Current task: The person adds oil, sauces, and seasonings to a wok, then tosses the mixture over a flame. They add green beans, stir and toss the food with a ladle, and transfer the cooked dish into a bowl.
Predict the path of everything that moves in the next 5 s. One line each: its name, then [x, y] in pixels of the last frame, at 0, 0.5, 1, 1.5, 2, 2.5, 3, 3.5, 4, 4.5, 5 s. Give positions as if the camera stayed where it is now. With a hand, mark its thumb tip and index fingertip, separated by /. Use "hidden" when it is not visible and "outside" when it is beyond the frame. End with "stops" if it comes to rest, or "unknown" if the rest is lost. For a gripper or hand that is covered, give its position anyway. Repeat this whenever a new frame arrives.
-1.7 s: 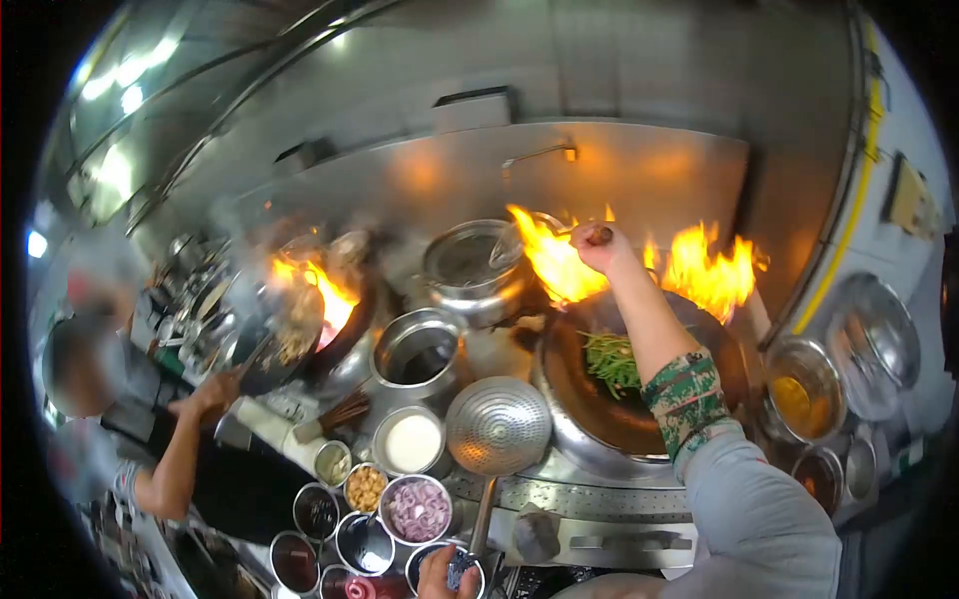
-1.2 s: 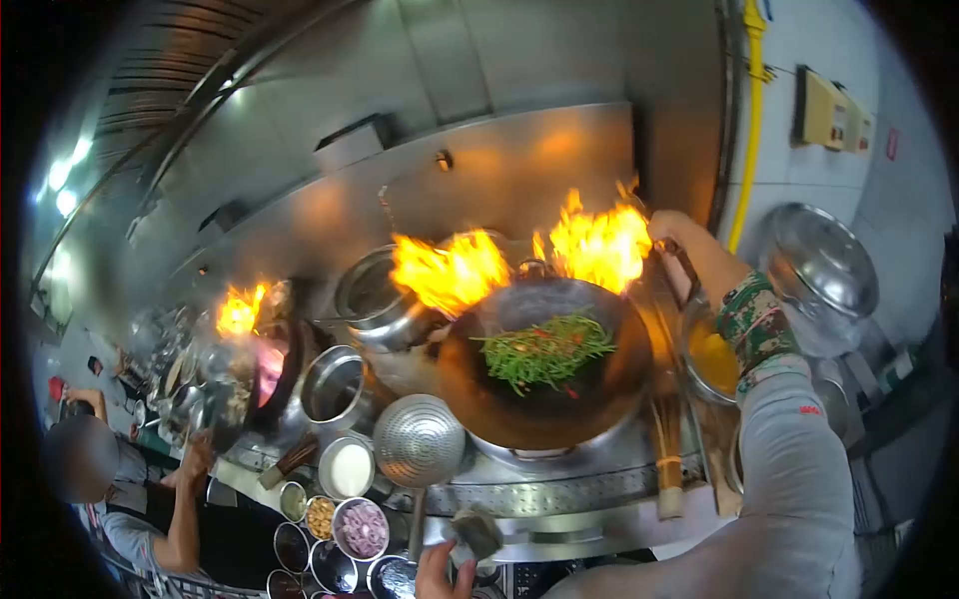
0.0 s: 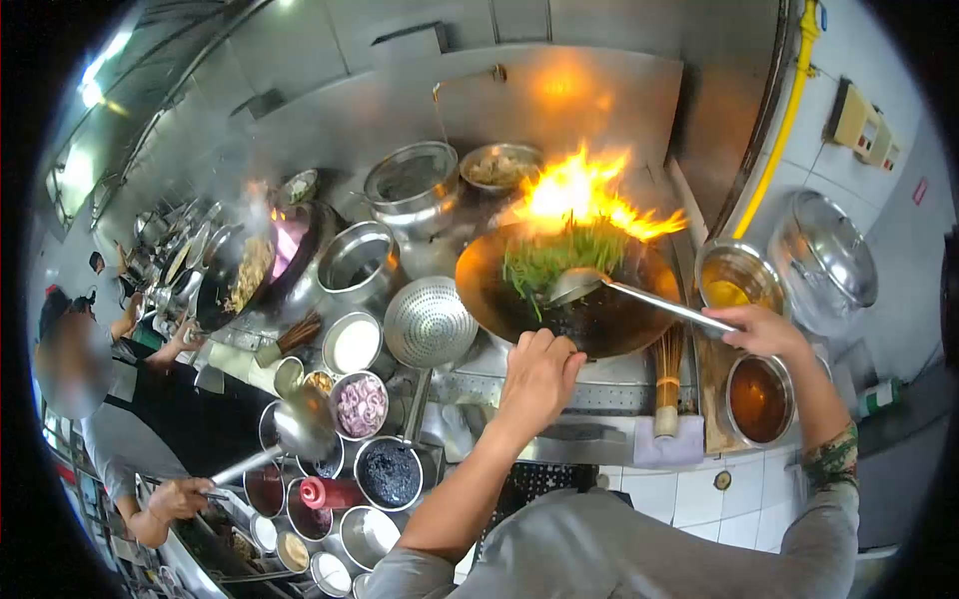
large black wok: [566, 292] [569, 274] [572, 263] [572, 264] [571, 269] [565, 263] stops
long steel ladle with wooden handle: [652, 299] [638, 288] [634, 276] [640, 275] [639, 274] [652, 297] [455, 466] [447, 476] [437, 465] [599, 275] [635, 287]
left hand: [578, 360]/[570, 358] [579, 356]/[571, 353] [574, 360]/[569, 357] [579, 361]/[573, 357] [582, 359]/[578, 353] [577, 359]/[570, 332] [555, 486]/[547, 464] [543, 495]/[532, 474] [554, 490]/[549, 470] [543, 455]/[534, 428] [583, 344]/[570, 319]
right hand: [721, 338]/[701, 309] [704, 324]/[684, 295] [695, 316]/[675, 288] [702, 317]/[680, 289] [699, 313]/[679, 284] [669, 377]/[673, 339] [557, 500]/[522, 468] [534, 503]/[497, 474] [538, 493]/[507, 465] [676, 364]/[659, 310] [673, 340]/[668, 305]

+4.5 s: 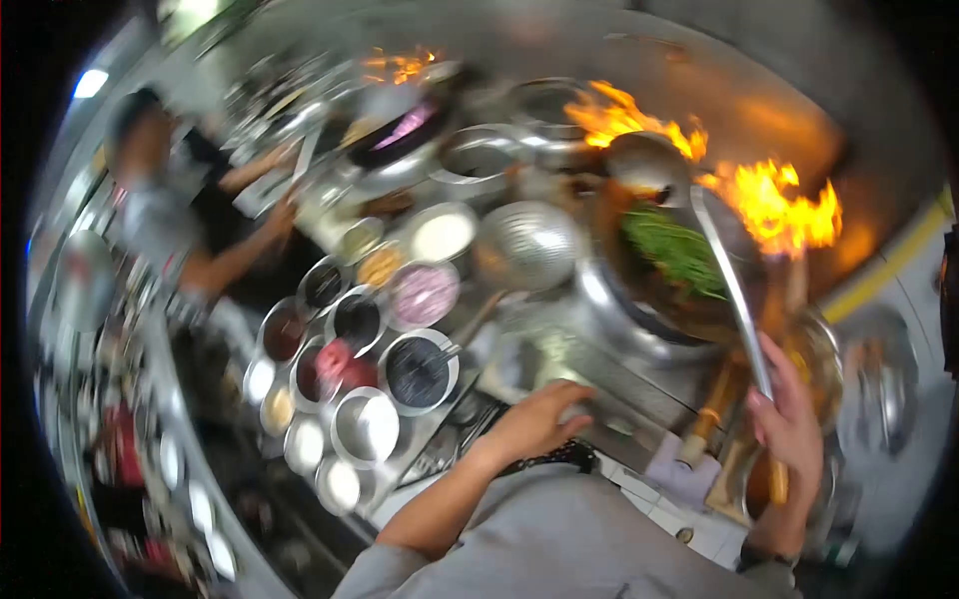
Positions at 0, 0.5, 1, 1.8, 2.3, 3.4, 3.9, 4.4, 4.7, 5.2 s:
large black wok: [677, 255] [677, 255] [675, 275] [673, 280] [674, 284] [679, 293] [686, 271] [678, 278] [667, 287] [671, 281]
long steel ladle with wooden handle: [727, 277] [737, 309] [753, 312] [756, 324] [754, 323] [786, 551] [817, 478] [743, 374] [752, 317] [756, 318]
pile of green beans: [674, 252] [681, 253] [684, 239] [670, 261] [693, 243] [686, 281] [687, 261] [684, 275] [710, 216] [699, 215]
left hand: [588, 422]/[592, 393] [675, 335]/[675, 305] [653, 379]/[646, 373] [674, 360]/[668, 355] [678, 361]/[674, 350] [654, 368]/[652, 362] [666, 348]/[660, 339] [674, 360]/[671, 350] [637, 394]/[636, 384] [637, 386]/[633, 378]
right hand: [753, 398]/[761, 338] [747, 376]/[755, 342] [782, 386]/[779, 347] [797, 402]/[793, 362] [793, 390]/[787, 353] outside/[779, 583] [770, 571]/[803, 534] [762, 453]/[765, 407] [763, 404]/[770, 355] [765, 401]/[774, 349]

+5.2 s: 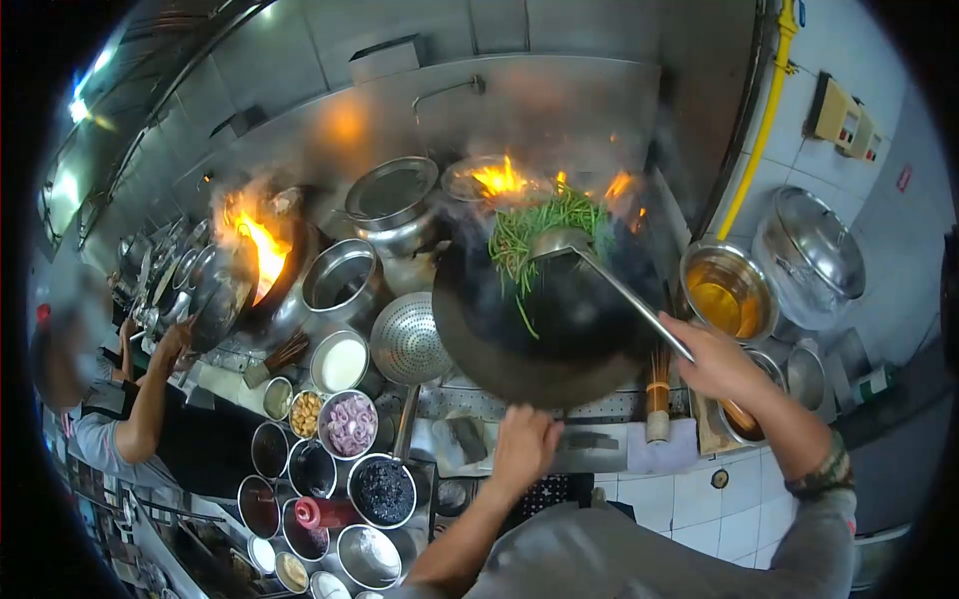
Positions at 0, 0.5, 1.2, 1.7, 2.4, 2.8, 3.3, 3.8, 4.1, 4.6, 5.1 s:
large black wok: [545, 307] [550, 307] [550, 269] [550, 269] [558, 297] [556, 279] [547, 282] [544, 288] [547, 300] [556, 284] [556, 272]
long steel ladle with wooden handle: [632, 299] [632, 298] [625, 313] [624, 307] [624, 293] [618, 309] [631, 328] [640, 334] [634, 297] [626, 297] [616, 297]
gray cloth: [468, 439] [468, 439] [460, 439] [521, 369] [555, 419] [550, 364] [547, 356] [543, 371] [547, 420] [553, 406] [537, 375]
pile of green beans: [542, 235] [549, 235] [544, 275] [542, 274] [565, 258] [551, 273] [550, 283] [540, 282] [545, 228] [551, 233] [554, 254]
left hand: [559, 414]/[552, 410] [564, 411]/[556, 404] [465, 438]/[441, 434] [497, 347]/[519, 352] [552, 387]/[558, 382] [548, 354]/[552, 349] [544, 343]/[546, 342] [543, 356]/[549, 351] [542, 388]/[551, 384] [550, 384]/[557, 372] [547, 368]/[553, 365]
right hand: [682, 361]/[665, 314] [686, 357]/[665, 313] [667, 369]/[654, 332] [667, 356]/[649, 320] [678, 349]/[657, 306] [678, 360]/[655, 322] [690, 380]/[666, 340] [696, 380]/[672, 341] [688, 364]/[663, 322] [676, 352]/[655, 313] [671, 356]/[650, 316]

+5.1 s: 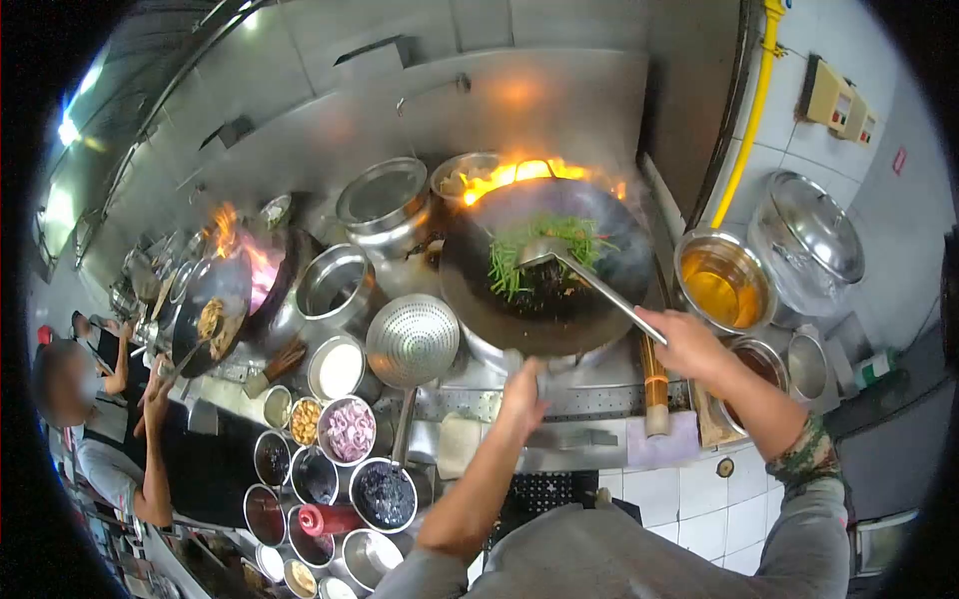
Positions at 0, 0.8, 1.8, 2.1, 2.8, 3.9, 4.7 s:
large black wok: [545, 270] [533, 294] [538, 303] [542, 272] [534, 305] [560, 246] [557, 295]
long steel ladle with wooden handle: [607, 292] [626, 320] [626, 311] [616, 315] [619, 313] [642, 286] [661, 323]
gray cloth: [530, 374] [535, 402] [549, 431] [548, 362] [543, 437] [550, 373] [562, 402]
pile of green beans: [542, 252] [526, 248] [542, 240] [542, 275] [538, 230] [548, 226] [542, 294]
left hand: [541, 366]/[548, 363] [539, 386]/[550, 377] [547, 401]/[554, 388] [545, 350]/[552, 348] [540, 410]/[551, 400] [564, 366]/[558, 349] [560, 372]/[566, 365]
right hand: [666, 350]/[643, 310] [691, 386]/[667, 340] [686, 371]/[661, 332] [678, 365]/[654, 326] [683, 372]/[660, 332] [660, 318]/[654, 301] [722, 347]/[695, 312]

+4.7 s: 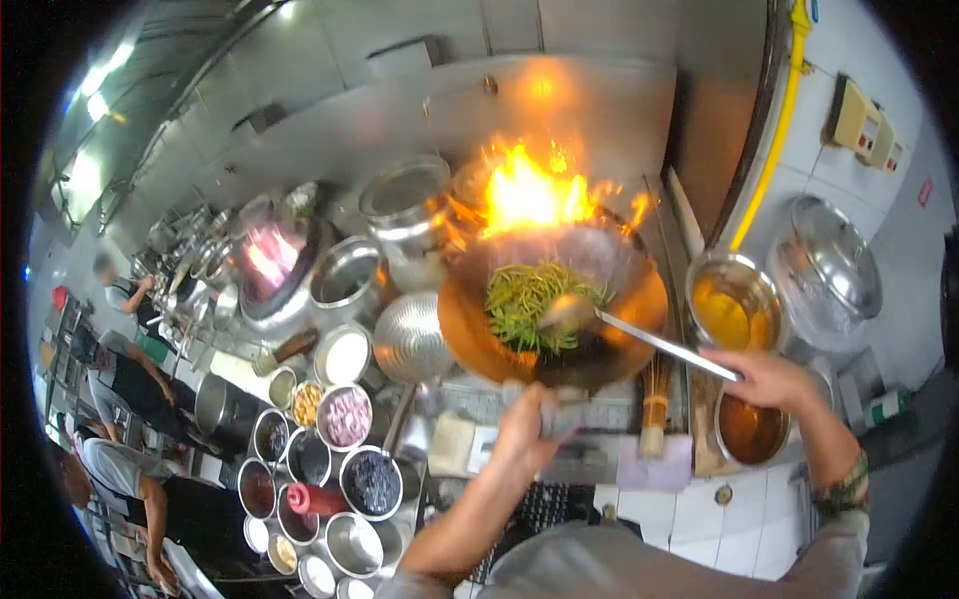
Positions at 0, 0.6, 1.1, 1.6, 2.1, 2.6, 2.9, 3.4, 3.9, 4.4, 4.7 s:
large black wok: [551, 307] [560, 284] [551, 338] [536, 355] [538, 343] [547, 323] [488, 370] outside outside outside outside
long steel ladle with wooden handle: [659, 344] [687, 287] [631, 379] [620, 401] [630, 382] [643, 335] [586, 325] outside outside outside outside
gray cloth: [548, 413] [549, 407] [531, 453] [510, 465] [516, 475] [527, 454] [507, 507] outside outside outside outside
pile of green beans: [539, 304] [546, 265] [526, 339] [510, 350] [520, 338] [535, 325] [461, 353] outside outside outside outside
left hand: [549, 383]/[558, 377] [561, 392]/[566, 381] [529, 435]/[538, 424] [511, 445]/[522, 436] [510, 459]/[521, 445] [521, 439]/[528, 426] [492, 494]/[495, 472] outside outside outside outside
right hand: [720, 375]/[695, 337] [704, 352]/[705, 307] [667, 398]/[654, 387] [639, 451]/[635, 417] [650, 445]/[646, 421] [686, 378]/[668, 355] [667, 380]/[635, 348] outside outside outside outside

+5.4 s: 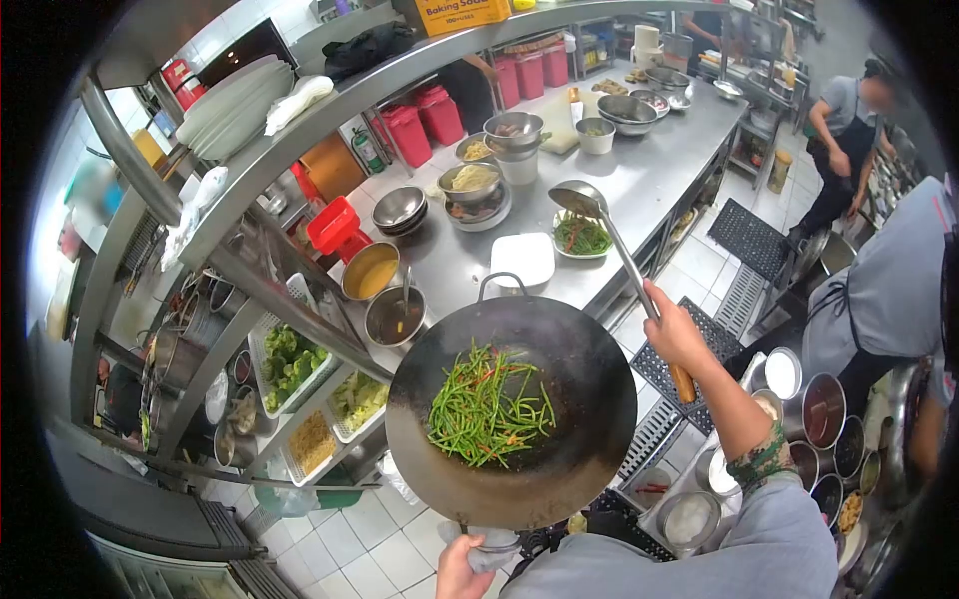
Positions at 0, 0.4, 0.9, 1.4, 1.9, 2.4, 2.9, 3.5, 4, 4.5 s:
large black wok: [511, 412] [493, 425] [310, 546] outside outside [446, 520] [485, 417] [487, 432] [482, 452] [439, 522]
long steel ladle with wooden handle: [629, 270] [628, 254] [390, 560] outside outside [528, 547] [592, 377] [573, 282] [570, 285] [559, 364]
gray cloth: [489, 548] [474, 557] outside outside outside outside [500, 524] [502, 558] [499, 583] outside
pile of green beans: [490, 409] [478, 418] [327, 518] [341, 583] [392, 573] [456, 454] [515, 302] [519, 253] stops
left hand: [467, 536]/[478, 518] [457, 553]/[467, 534] outside outside outside outside/[465, 584] [489, 514]/[498, 502] [487, 550]/[494, 531] [484, 575]/[486, 561] outside
right hand: [646, 320]/[644, 280] [650, 331]/[651, 290] outside/[465, 580] outside outside [575, 586]/[562, 567] [636, 399]/[630, 387] [588, 314]/[585, 287] [608, 337]/[598, 298] [626, 453]/[613, 406]

